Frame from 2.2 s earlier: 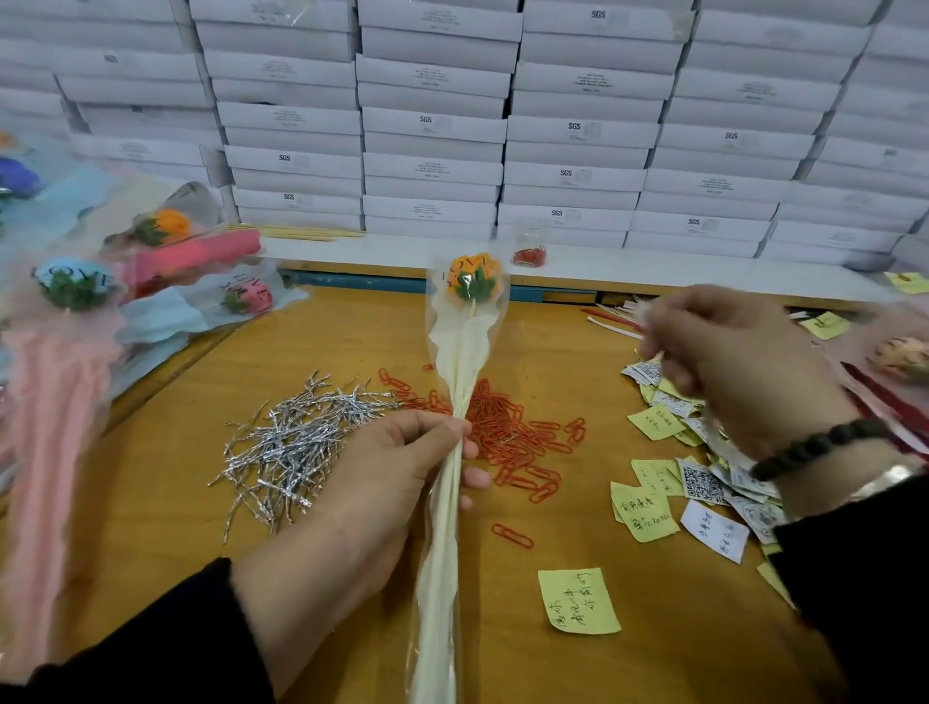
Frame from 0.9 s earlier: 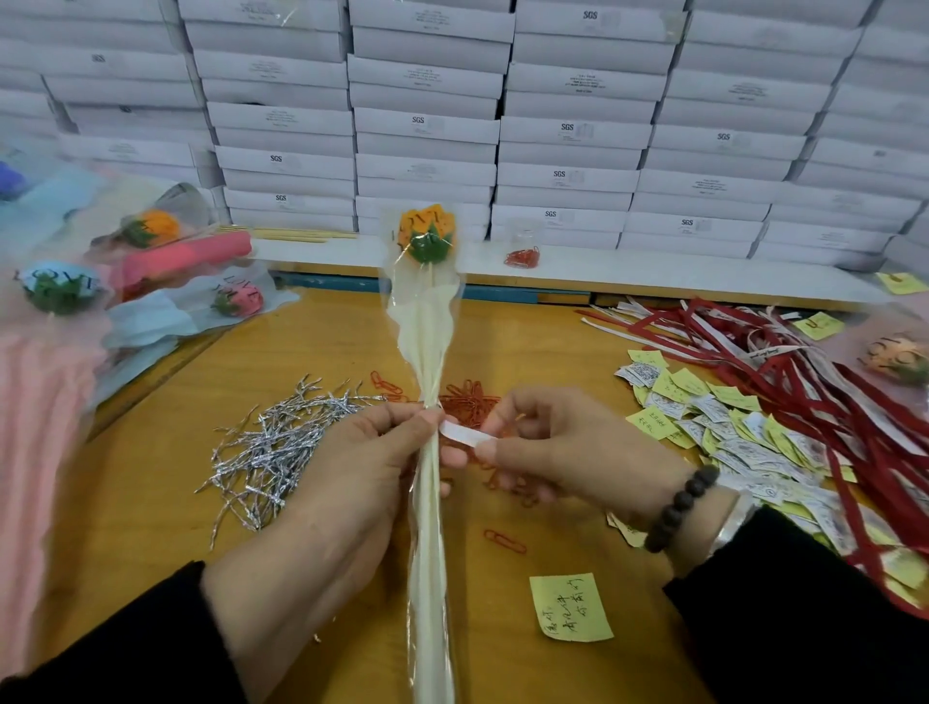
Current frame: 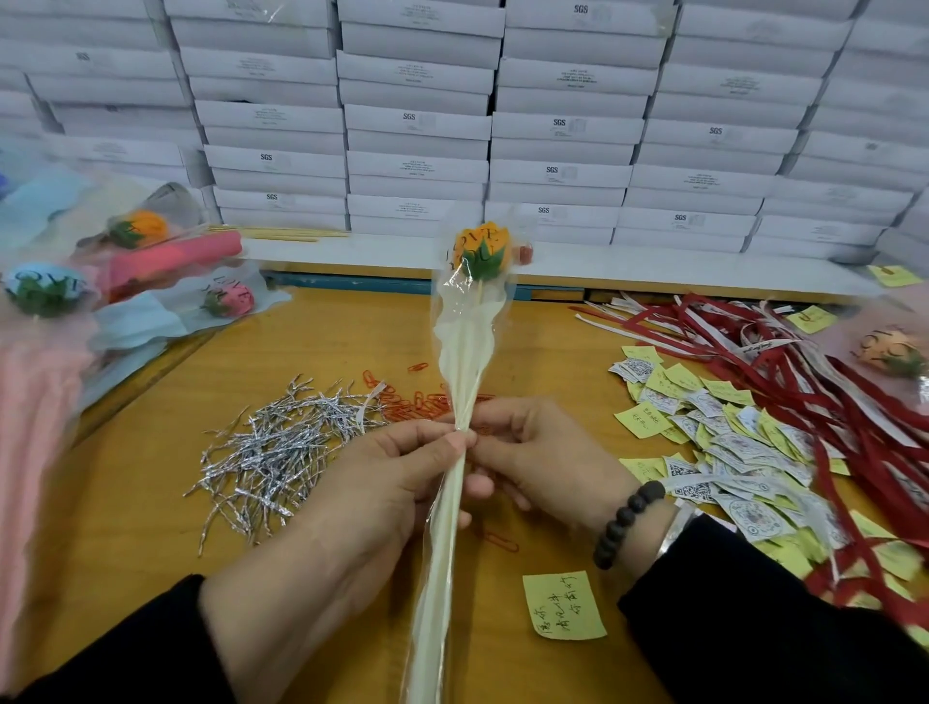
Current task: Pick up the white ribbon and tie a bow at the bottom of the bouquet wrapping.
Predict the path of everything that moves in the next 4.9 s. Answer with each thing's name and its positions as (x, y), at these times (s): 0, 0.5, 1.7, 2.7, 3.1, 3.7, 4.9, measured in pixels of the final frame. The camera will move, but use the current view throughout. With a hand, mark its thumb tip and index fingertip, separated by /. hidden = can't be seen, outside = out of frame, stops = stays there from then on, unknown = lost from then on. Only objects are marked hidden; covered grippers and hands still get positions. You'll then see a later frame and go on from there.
orange flower bouquet in cream and clear wrapping: (460, 428) (462, 429) (449, 432) (489, 496) (490, 500) (472, 505) (481, 499)
white printed ribbon: (470, 431) (392, 421) (486, 408) (476, 435) (459, 444) (461, 440) (470, 446)
left hand: (474, 443)/(486, 444) (474, 442)/(486, 438) (459, 436)/(466, 446) (454, 452)/(480, 432) (447, 431)/(475, 410) (426, 405)/(441, 363) (480, 467)/(476, 486)
right hand: (454, 436)/(428, 429) (460, 435)/(467, 440) (502, 386)/(500, 368) (471, 440)/(476, 443) (466, 452)/(460, 469) (446, 441)/(459, 487) (461, 406)/(475, 430)

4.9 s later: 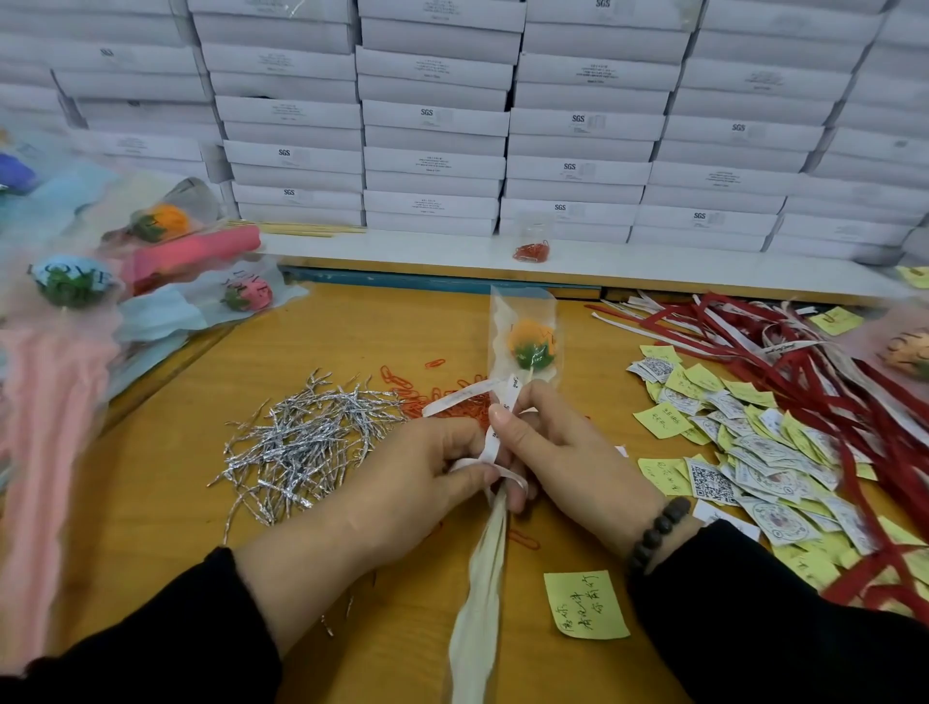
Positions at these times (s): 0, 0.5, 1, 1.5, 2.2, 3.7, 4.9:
orange flower bouquet in cream and clear wrapping: (501, 496) (488, 492) (465, 494) (471, 491) (481, 490) (478, 472) (472, 475)
white printed ribbon: (491, 443) (490, 444) (478, 445) (469, 439) (471, 444) (481, 449) (486, 456)
left hand: (501, 464)/(497, 483) (500, 464)/(468, 477) (488, 463)/(473, 473) (481, 456)/(472, 471) (486, 462)/(481, 491) (474, 453)/(471, 470) (469, 454)/(472, 465)
right hand: (483, 403)/(495, 428) (537, 432)/(500, 413) (502, 458)/(477, 441) (475, 468)/(463, 426) (492, 453)/(470, 426) (512, 447)/(501, 447) (512, 440)/(549, 463)

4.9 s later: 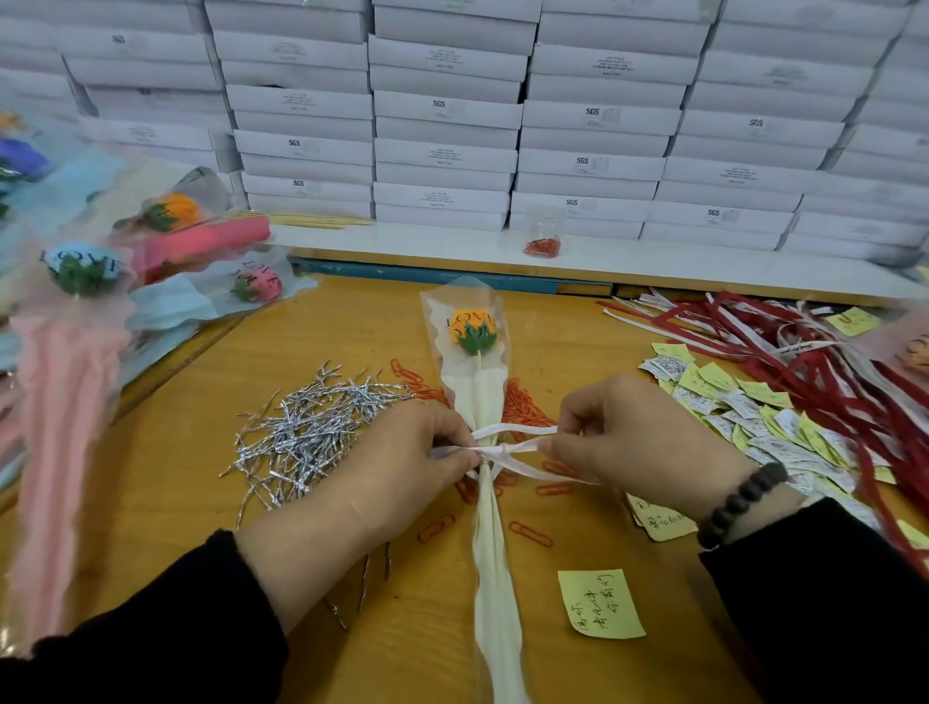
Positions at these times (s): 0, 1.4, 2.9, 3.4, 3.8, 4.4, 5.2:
orange flower bouquet in cream and clear wrapping: (485, 470) (468, 476) (478, 484) (473, 475) (482, 478) (504, 459) (471, 476)
white printed ribbon: (499, 451) (485, 457) (475, 468) (476, 462) (484, 472) (498, 440) (474, 452)
left hand: (481, 449)/(485, 460) (475, 445)/(488, 449) (451, 413)/(460, 415) (455, 394)/(440, 390) (471, 415)/(464, 407) (476, 430)/(483, 419) (481, 403)/(470, 449)
right hand: (525, 436)/(563, 460) (486, 456)/(495, 452) (500, 512)/(526, 519) (521, 472)/(529, 486) (509, 459)/(521, 476) (507, 439)/(519, 453) (470, 474)/(477, 484)

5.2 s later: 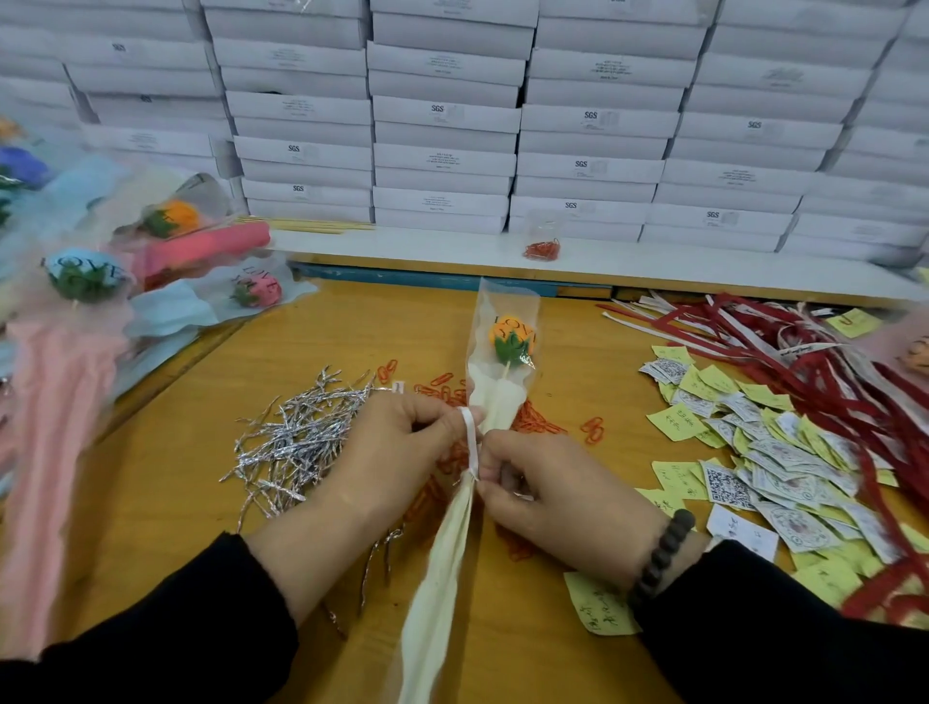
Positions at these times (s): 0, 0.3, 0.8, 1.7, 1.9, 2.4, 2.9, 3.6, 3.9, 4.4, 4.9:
orange flower bouquet in cream and clear wrapping: (470, 482) (472, 486) (466, 486) (483, 486) (485, 487) (487, 486) (496, 491) (487, 473) (494, 472) (494, 465) (485, 459)
white printed ribbon: (473, 457) (475, 465) (466, 458) (482, 459) (486, 461) (485, 458) (487, 462) (493, 445) (496, 452) (495, 454) (488, 446)
left hand: (480, 407)/(470, 454) (482, 414)/(474, 472) (475, 413)/(463, 473) (481, 462)/(480, 501) (482, 461)/(478, 493) (484, 457)/(476, 493) (489, 466)/(485, 494) (457, 426)/(460, 450) (456, 434)/(447, 462) (429, 426)/(416, 451) (427, 408)/(425, 435)
right hand: (469, 480)/(476, 489) (479, 466)/(499, 482) (510, 432)/(475, 437) (483, 445)/(452, 441) (487, 443)/(481, 456) (489, 444)/(459, 448) (485, 443)/(469, 449) (515, 427)/(520, 436) (527, 435)/(540, 444) (550, 448)/(564, 456) (546, 433)/(561, 442)

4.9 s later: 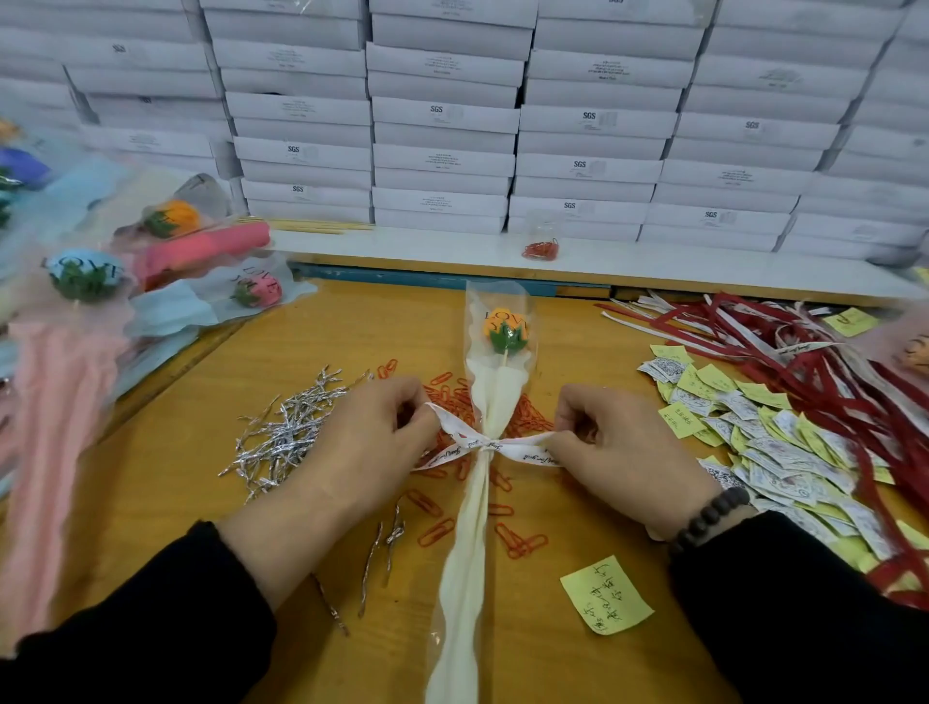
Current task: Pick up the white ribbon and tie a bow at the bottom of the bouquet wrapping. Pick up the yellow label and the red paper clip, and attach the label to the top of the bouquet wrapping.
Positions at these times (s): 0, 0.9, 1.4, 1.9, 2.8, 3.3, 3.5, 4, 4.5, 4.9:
orange flower bouquet in cream and clear wrapping: (485, 457) (460, 466) (466, 468) (445, 490) (416, 488) (417, 506) (416, 503) (394, 516) (389, 523) (405, 528)
white printed ribbon: (488, 444) (464, 397) (452, 408) (450, 414) (273, 635) (273, 635) (273, 635) (273, 635) hidden hidden
left hand: (427, 407)/(425, 434) (451, 386)/(470, 414) (449, 392)/(465, 422) (449, 359)/(440, 423) (459, 423)/(473, 451) (454, 428)/(474, 445) (455, 442)/(479, 431) (404, 510)/(435, 386) (477, 375)/(461, 397) (465, 371)/(469, 375)
right hand: (545, 432)/(560, 440) (484, 422)/(469, 425) (489, 449)/(462, 437) (469, 426)/(467, 454) (475, 440)/(501, 429) (502, 404)/(512, 414) (515, 396)/(524, 393) (488, 424)/(502, 418) (472, 452)/(477, 445) (537, 410)/(534, 417)

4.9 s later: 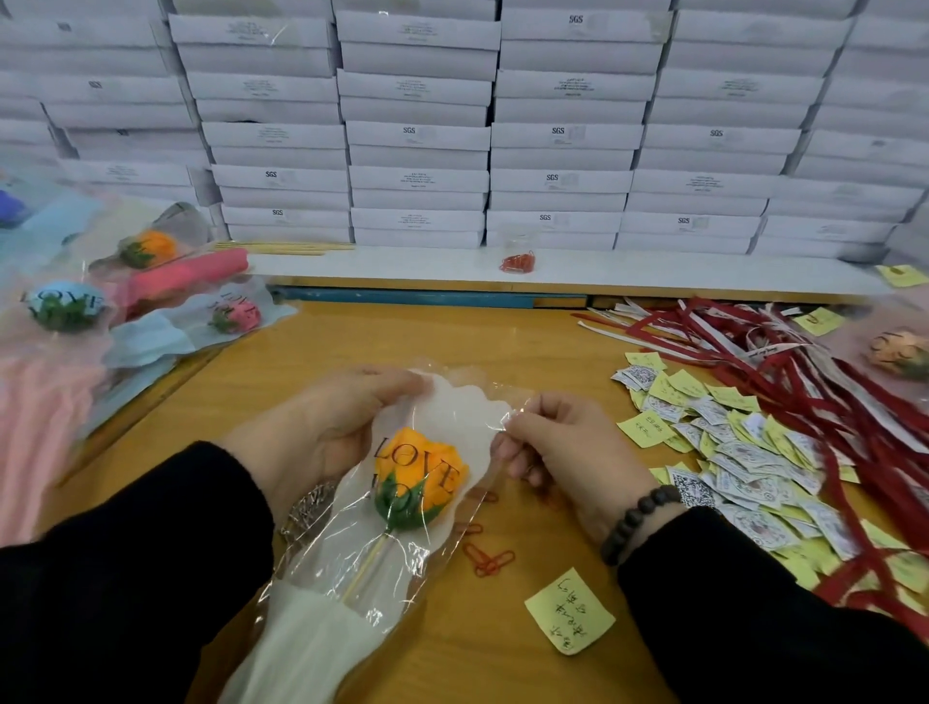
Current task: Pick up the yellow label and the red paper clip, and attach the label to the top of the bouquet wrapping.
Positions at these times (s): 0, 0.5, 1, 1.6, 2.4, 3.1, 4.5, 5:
orange flower bouquet in cream and clear wrapping: (374, 552) (383, 559) (387, 561) (393, 563) (395, 556) (402, 550) (403, 562) (403, 564)
yellow handwritten label: hidden hidden (632, 522) (626, 501) (636, 455) (555, 364) (455, 373) (428, 374)
left hand: (433, 390)/(436, 394) (442, 380)/(448, 381) (429, 382)/(428, 393) (434, 384)/(430, 398) (433, 385)/(435, 395) (438, 384)/(437, 396) (436, 386)/(447, 386) (446, 395)/(454, 381)
right hand: (504, 426)/(500, 433) (506, 423)/(514, 407) (592, 471)/(588, 460) (600, 487)/(613, 473) (640, 439)/(640, 435) (553, 330)/(558, 351) (460, 359)/(457, 348) (434, 357)/(445, 365)

